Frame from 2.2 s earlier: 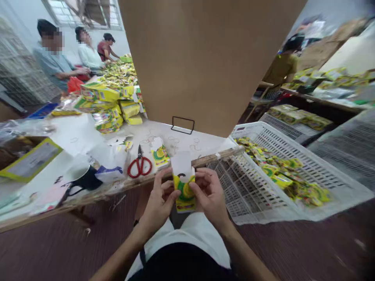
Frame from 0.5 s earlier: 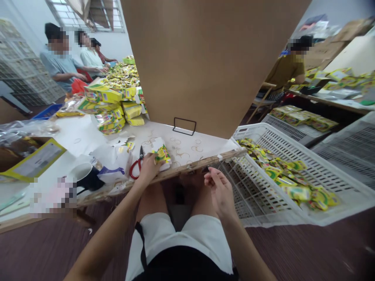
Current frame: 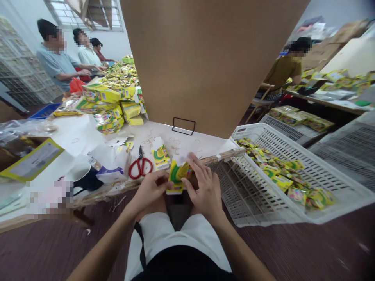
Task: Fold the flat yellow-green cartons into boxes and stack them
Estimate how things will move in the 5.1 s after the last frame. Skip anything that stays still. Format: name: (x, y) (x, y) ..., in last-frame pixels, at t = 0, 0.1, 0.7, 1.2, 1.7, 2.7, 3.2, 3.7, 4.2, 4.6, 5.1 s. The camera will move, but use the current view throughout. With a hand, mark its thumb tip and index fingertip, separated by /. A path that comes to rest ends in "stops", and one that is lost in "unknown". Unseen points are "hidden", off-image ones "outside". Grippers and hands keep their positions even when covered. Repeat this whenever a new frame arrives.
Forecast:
yellow-green carton: (178, 174) (177, 178) (173, 198) (177, 194) (186, 207) (192, 201) (291, 171) hidden hidden hidden hidden
yellow-green carton: (159, 154) (159, 154) (159, 154) (159, 154) (159, 154) (159, 154) (159, 154) (180, 181) (183, 189) (180, 199) (184, 194)
left hand: (171, 182)/(169, 184) (174, 191)/(171, 194) (171, 193)/(180, 189) (177, 183)/(180, 178) (183, 205)/(180, 188) (192, 199)/(189, 180) (157, 161)/(154, 161) (178, 194)/(174, 196) (175, 204)/(170, 204) (177, 192)/(189, 197) (182, 183)/(186, 177)
right hand: (187, 179)/(186, 163) (185, 181)/(180, 165) (184, 190)/(183, 182) (184, 187)/(182, 189) (193, 188)/(189, 193) (193, 185)/(187, 177) (223, 172)/(223, 169) (186, 184)/(185, 167) (189, 193)/(186, 175) (189, 190)/(188, 191) (192, 183)/(191, 191)

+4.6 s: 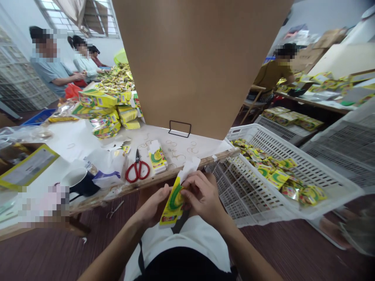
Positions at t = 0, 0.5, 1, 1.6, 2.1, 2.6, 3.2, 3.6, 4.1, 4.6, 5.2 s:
yellow-green carton: (175, 199) (179, 194) (187, 190) (190, 212) (189, 199) (190, 202) (291, 163) hidden hidden hidden hidden
yellow-green carton: (157, 157) (157, 157) (157, 157) (157, 157) (157, 157) (157, 157) (156, 157) (159, 159) (176, 194) (181, 187) (187, 205)
left hand: (173, 193)/(185, 198) (178, 184)/(182, 179) (182, 193)/(174, 169) (188, 211)/(183, 191) (187, 201)/(187, 179) (189, 202)/(188, 180) (157, 162)/(152, 159) (160, 166)/(159, 168) (175, 187)/(184, 190) (180, 182)/(180, 176) (185, 203)/(179, 179)
right hand: (185, 191)/(184, 191) (188, 184)/(188, 192) (195, 184)/(199, 174) (198, 187)/(197, 199) (192, 190)/(188, 177) (193, 184)/(187, 177) (236, 170)/(236, 168) (195, 175)/(195, 165) (182, 186)/(184, 177) (187, 183)/(184, 185) (193, 185)/(189, 187)

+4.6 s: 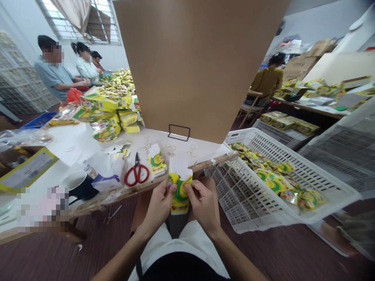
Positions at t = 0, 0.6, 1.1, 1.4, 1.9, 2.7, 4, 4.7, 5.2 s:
yellow-green carton: (180, 190) (186, 207) (184, 200) (183, 202) (285, 159) hidden hidden hidden hidden
yellow-green carton: (156, 160) (156, 160) (156, 160) (156, 160) (154, 159) (175, 201) (185, 209) (186, 205) (300, 182)
left hand: (179, 185)/(179, 179) (184, 206)/(178, 182) (183, 198)/(184, 181) (184, 198)/(182, 180) (156, 166)/(148, 159) (177, 191)/(186, 193) (186, 207)/(184, 181) (187, 201)/(186, 184) (153, 166)/(147, 160)
right hand: (186, 186)/(183, 188) (191, 188)/(188, 190) (188, 191)/(187, 180) (187, 190)/(186, 180) (231, 170)/(233, 169) (182, 191)/(185, 180) (193, 188)/(189, 182) (187, 193)/(185, 182) (216, 173)/(218, 171)

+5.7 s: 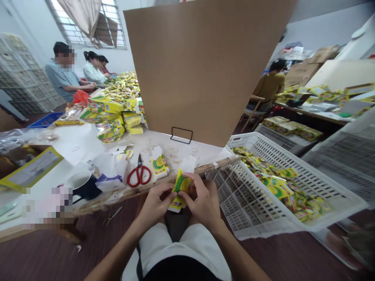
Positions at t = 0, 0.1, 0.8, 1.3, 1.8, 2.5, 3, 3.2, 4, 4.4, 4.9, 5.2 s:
yellow-green carton: (181, 188) (179, 199) (184, 193) (187, 193) (190, 206) (191, 206) (275, 156) (273, 178) hidden hidden hidden hidden
yellow-green carton: (159, 163) (159, 163) (159, 163) (159, 163) (159, 163) (159, 163) (157, 162) (157, 160) (187, 204) (184, 195) (188, 194) (191, 204)
left hand: (179, 194)/(184, 189) (180, 194)/(187, 195) (183, 190)/(176, 174) (181, 192)/(173, 172) (188, 206)/(183, 178) (188, 205)/(189, 185) (161, 168)/(153, 159) (157, 168)/(151, 161) (186, 194)/(194, 194) (181, 187)/(186, 185) (182, 196)/(179, 176) (187, 203)/(182, 180)
right hand: (183, 191)/(183, 174) (183, 193)/(185, 181) (191, 187)/(190, 182) (193, 191)/(194, 175) (198, 186)/(194, 174) (195, 188)/(189, 183) (233, 172)/(232, 171) (218, 176)/(219, 173) (187, 188)/(192, 182) (191, 186)/(195, 175) (194, 190)/(194, 176) (196, 186)/(193, 185)

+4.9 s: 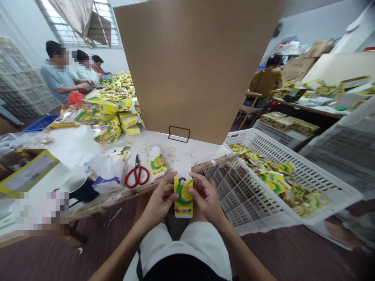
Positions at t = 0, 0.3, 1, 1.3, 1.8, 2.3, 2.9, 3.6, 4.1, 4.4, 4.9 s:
yellow-green carton: (183, 194) (186, 205) (184, 202) (185, 203) (192, 202) (250, 177) hidden hidden hidden hidden hidden
yellow-green carton: (156, 163) (156, 163) (156, 163) (156, 163) (156, 163) (152, 157) (181, 205) (182, 192) (185, 205) (183, 201) (186, 203)
left hand: (179, 196)/(176, 175) (183, 203)/(179, 180) (182, 200)/(183, 180) (183, 201)/(181, 182) (186, 181)/(188, 176) (155, 168)/(153, 163) (181, 192)/(189, 194) (181, 191)/(176, 176) (184, 205)/(178, 178) (182, 198)/(181, 180) (187, 198)/(185, 182)
right hand: (191, 190)/(190, 175) (193, 186)/(190, 184) (188, 192)/(188, 182) (188, 191)/(186, 182) (201, 182)/(199, 179) (209, 176)/(210, 173) (185, 188)/(191, 182) (187, 187)/(187, 183) (193, 185)/(190, 180) (189, 189)/(184, 180) (188, 189)/(185, 183)

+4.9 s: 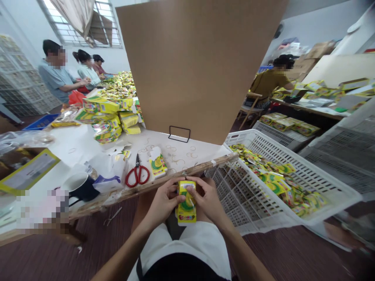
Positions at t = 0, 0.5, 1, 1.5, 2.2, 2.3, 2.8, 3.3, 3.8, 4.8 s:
yellow-green carton: (187, 202) (274, 171) hidden hidden hidden hidden hidden hidden hidden hidden
yellow-green carton: (158, 163) (155, 160) (177, 189) (178, 194) (183, 207) (183, 208) (183, 199) (184, 203) (270, 153) hidden
yellow-green carton: hidden hidden (156, 164) (156, 164) (156, 164) (156, 164) (156, 164) (156, 164) (154, 162) (179, 198)
left hand: (188, 198)/(186, 181) (155, 167)/(149, 160) (177, 188)/(181, 188) (177, 183)/(182, 182) (182, 206)/(182, 187) (183, 205)/(182, 192) (182, 196)/(182, 180) (185, 200)/(183, 183) (155, 169)/(146, 160) (181, 186)/(186, 183)
right hand: (188, 189)/(185, 182) (207, 176)/(210, 172) (181, 186)/(180, 174) (186, 186)/(186, 179) (192, 188)/(191, 198) (190, 187)/(188, 197) (186, 191)/(184, 178) (190, 187)/(184, 180) (216, 173)/(219, 170) (187, 186)/(193, 174)

